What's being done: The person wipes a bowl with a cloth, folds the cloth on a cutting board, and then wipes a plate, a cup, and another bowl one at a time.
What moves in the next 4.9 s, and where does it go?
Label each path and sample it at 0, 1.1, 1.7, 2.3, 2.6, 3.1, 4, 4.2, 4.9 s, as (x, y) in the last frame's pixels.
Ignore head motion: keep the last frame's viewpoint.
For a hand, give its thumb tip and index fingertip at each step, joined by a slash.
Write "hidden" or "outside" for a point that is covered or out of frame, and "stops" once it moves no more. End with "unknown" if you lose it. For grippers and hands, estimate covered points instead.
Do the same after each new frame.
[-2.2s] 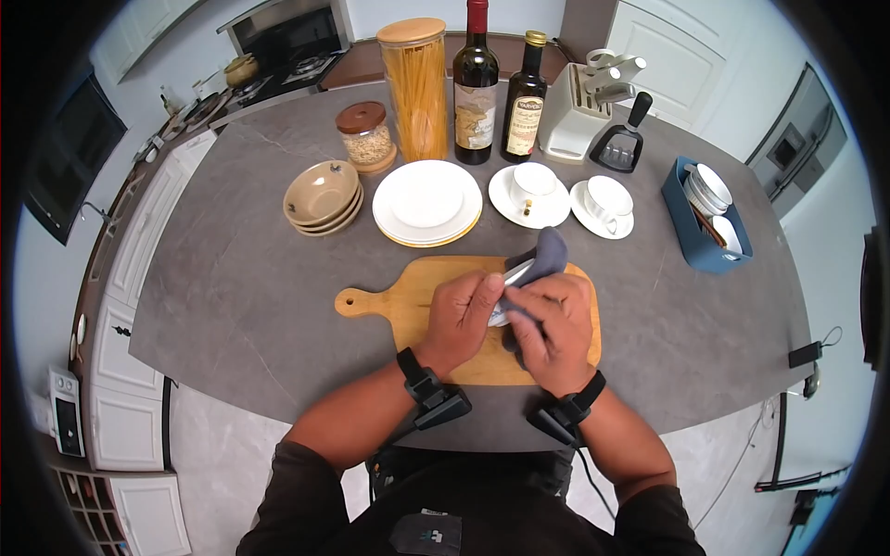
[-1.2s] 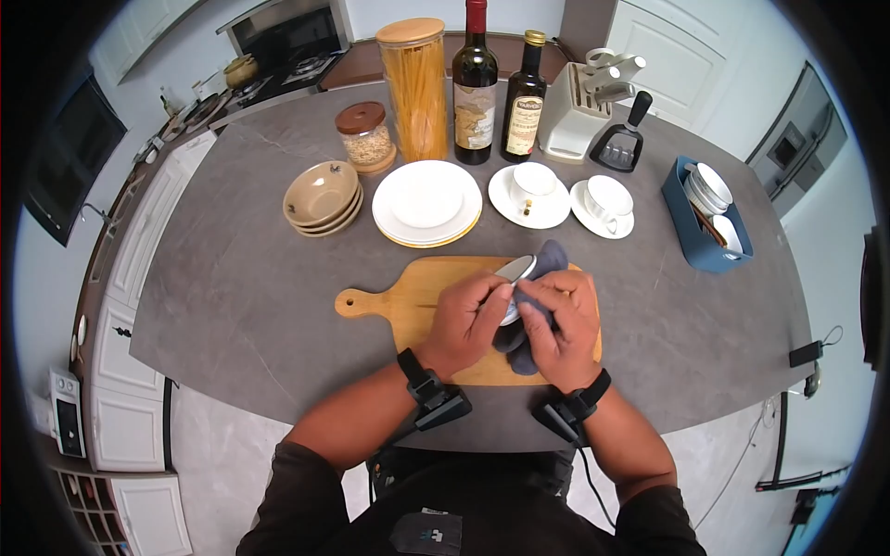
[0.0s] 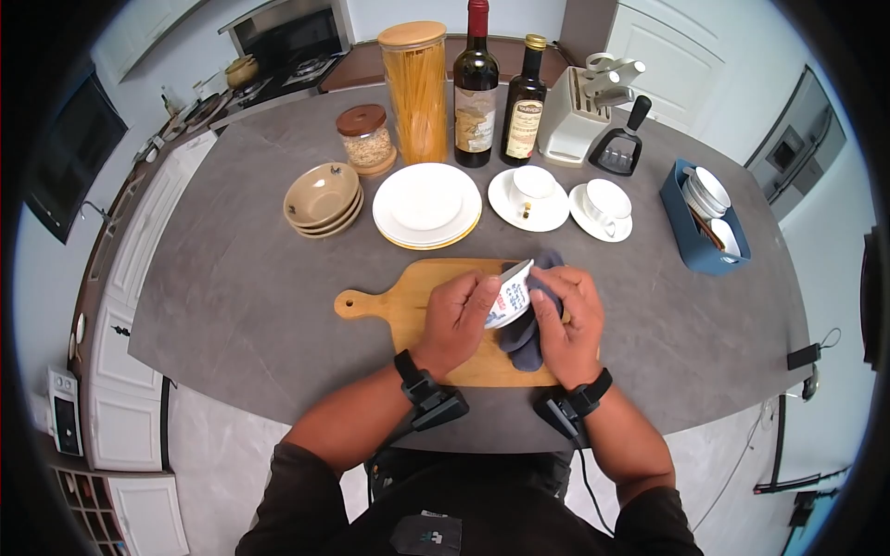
white bowl with blue pattern: (508, 293) (501, 285) (506, 291) (514, 301) (507, 307) (488, 289) (492, 308) (496, 300) (500, 288)
gray-purple cloth: (528, 320) (531, 279) (525, 318) (535, 325) (534, 330) (529, 324) (535, 275) (541, 289) (537, 321)
left hand: (495, 280)/(491, 302) (475, 265)/(487, 295) (492, 277)/(488, 305) (499, 287)/(492, 312) (490, 279)/(480, 308) (448, 247)/(464, 241) (486, 262)/(514, 261) (499, 282)/(508, 259) (525, 314)/(513, 251)
right hand: (534, 297)/(536, 274) (507, 324)/(503, 308) (531, 302)/(533, 282) (546, 282)/(544, 267) (538, 290)/(533, 276) (502, 331)/(506, 314) (509, 325)/(504, 303) (510, 332)/(502, 309) (548, 276)/(529, 265)

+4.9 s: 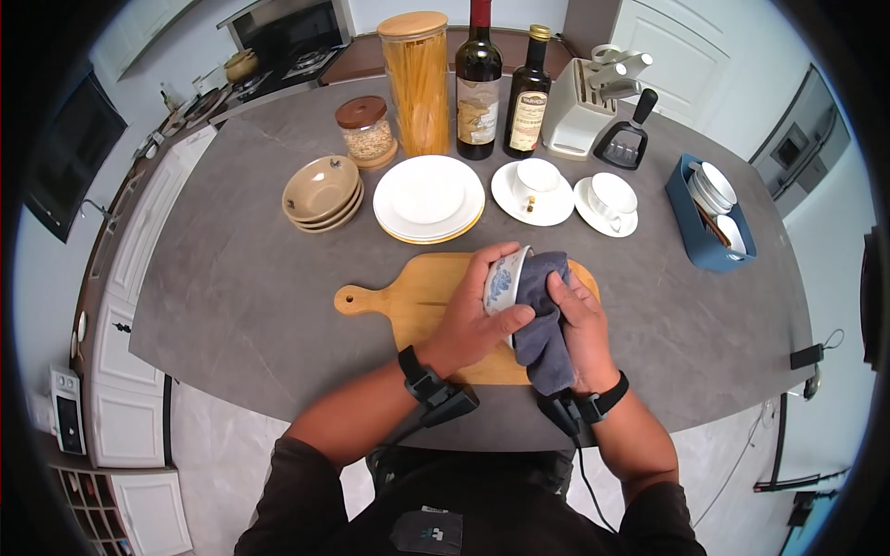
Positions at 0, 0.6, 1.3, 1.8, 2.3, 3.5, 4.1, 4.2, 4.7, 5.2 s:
white bowl with blue pattern: (505, 285) (499, 272) (489, 284) (487, 333) (496, 310) (495, 290) stops
gray-purple cloth: (542, 320) (519, 299) (518, 301) (527, 286) (525, 301) (533, 318) (507, 326) (502, 330) (494, 325) (506, 316)
left hand: (530, 313)/(518, 246) (465, 245)/(506, 249) (473, 241)/(508, 255) (493, 256)/(533, 277) (496, 259)/(530, 276) (518, 303)/(507, 248) (470, 258)/(498, 242) (465, 253)/(497, 243) (460, 248)/(496, 244) (462, 246)/(502, 248)
right hand: (554, 273)/(534, 261) (525, 349)/(511, 328) (531, 329)/(517, 308) (524, 348)/(515, 336) (531, 337)/(522, 324) (536, 275)/(526, 261) (494, 339)/(490, 301) (491, 346)/(489, 311) (488, 370)/(484, 351) (509, 381)/(491, 366)

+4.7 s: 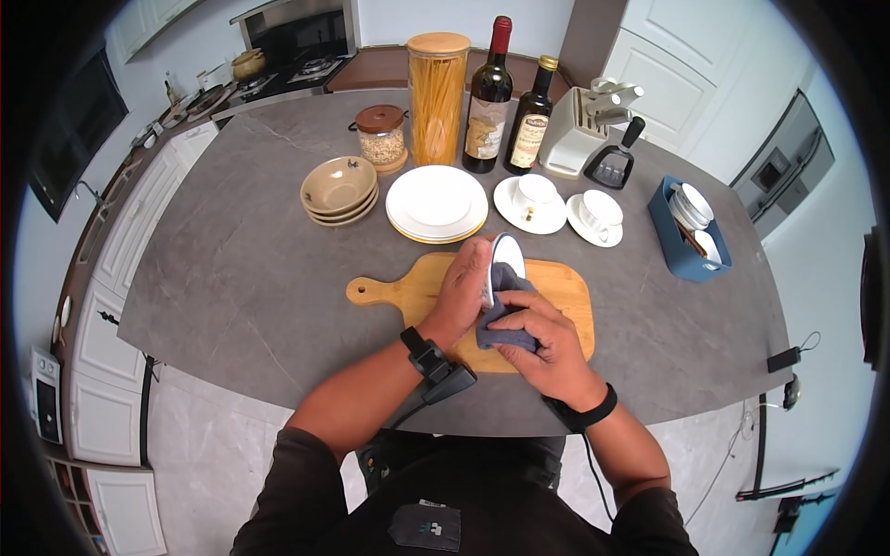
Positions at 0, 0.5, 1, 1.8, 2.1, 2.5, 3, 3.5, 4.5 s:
white bowl with blue pattern: (502, 270) (503, 275) (504, 273) (509, 297) (511, 298) (510, 288) (496, 272) (494, 273) (501, 276)
gray-purple cloth: (508, 306) (515, 301) (499, 319) (537, 299) (540, 311) (541, 340) (552, 307) (533, 300) (507, 345)
left hand: (478, 241)/(505, 242) (478, 240)/(509, 246) (476, 241)/(506, 243) (500, 259)/(522, 259) (498, 259)/(523, 260) (485, 252)/(512, 247) (449, 231)/(491, 232) (452, 225)/(497, 238) (478, 240)/(498, 247)
right hand: (500, 346)/(498, 327) (516, 359)/(503, 343) (492, 330)/(481, 310) (535, 235)/(537, 243) (540, 247)/(543, 256) (536, 276)/(537, 284) (568, 256)/(568, 257) (538, 301)/(530, 279) (513, 331)/(511, 303)

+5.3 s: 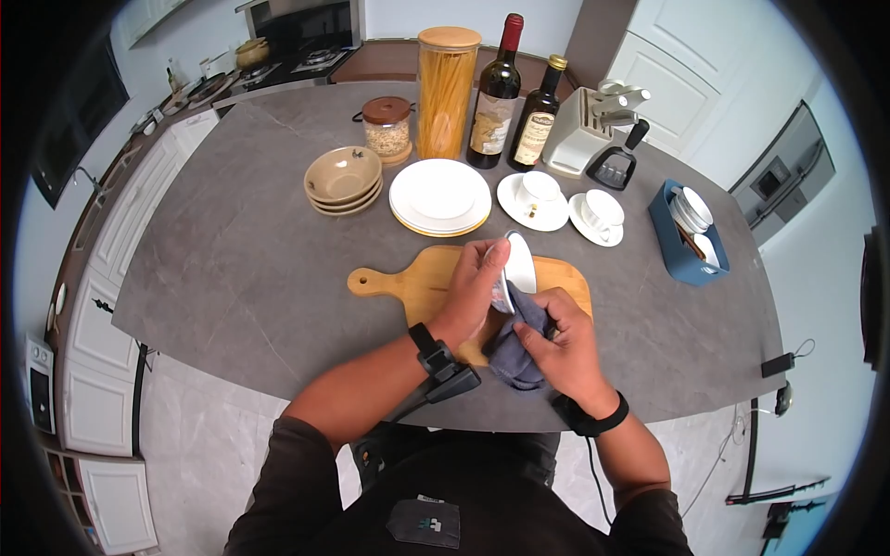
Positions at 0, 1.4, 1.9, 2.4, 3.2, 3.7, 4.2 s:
white bowl with blue pattern: (513, 272) (498, 255) (510, 258) stops
gray-purple cloth: (519, 342) (547, 276) (545, 279) (541, 284) (543, 280) (543, 274) (537, 279)
left hand: (498, 242)/(502, 244) (440, 211)/(499, 226) (453, 222)/(488, 235) (470, 233)/(485, 231) (474, 231)/(484, 235) (474, 231)/(485, 235) (465, 229)/(489, 235)
right hand: (523, 327)/(524, 307) (561, 263)/(555, 245) (556, 258)/(555, 239) (547, 269)/(555, 243) (552, 265)/(557, 241) (546, 271)/(552, 246) (545, 268)/(549, 243)

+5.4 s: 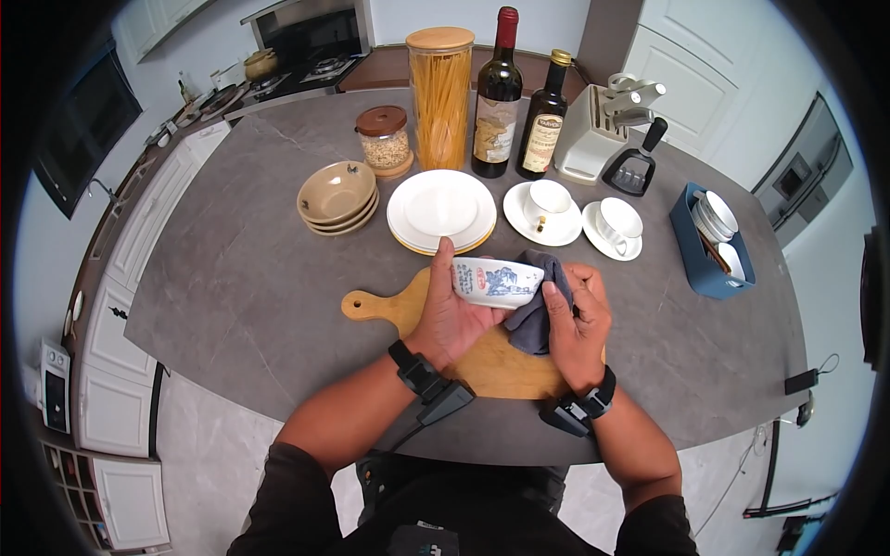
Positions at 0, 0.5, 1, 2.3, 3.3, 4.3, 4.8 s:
gray-purple cloth: (537, 307) (533, 315) (531, 325) (529, 326) (530, 328) (528, 327) (526, 320)
right hand: (548, 288)/(550, 262) (544, 296)/(547, 270) (536, 301)/(542, 285) (535, 303)/(540, 288) (539, 302)/(540, 292) (544, 293)/(542, 285) (535, 298)/(539, 273)

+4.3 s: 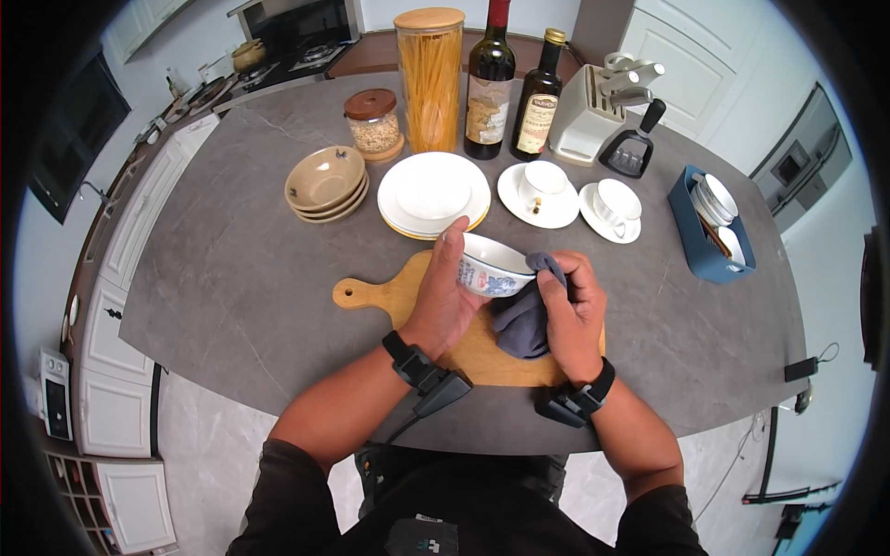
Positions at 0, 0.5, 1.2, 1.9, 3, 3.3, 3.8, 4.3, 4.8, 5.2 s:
left hand: (452, 231)/(476, 221) (437, 228)/(470, 221) (425, 220)/(458, 214) (436, 226)/(492, 231) (446, 228)/(480, 216) (447, 234)/(483, 217) (433, 223)/(480, 218) (457, 238)/(496, 229) (436, 228)/(476, 226) (499, 278)/(492, 230)
right hand: (542, 278)/(540, 268) (532, 283)/(536, 256) (532, 276)/(529, 257) (544, 275)/(543, 252) (544, 286)/(538, 262) (541, 287)/(538, 263) (552, 279)/(538, 260) (562, 271)/(544, 259) (554, 268)/(537, 260) (565, 265)/(547, 259)

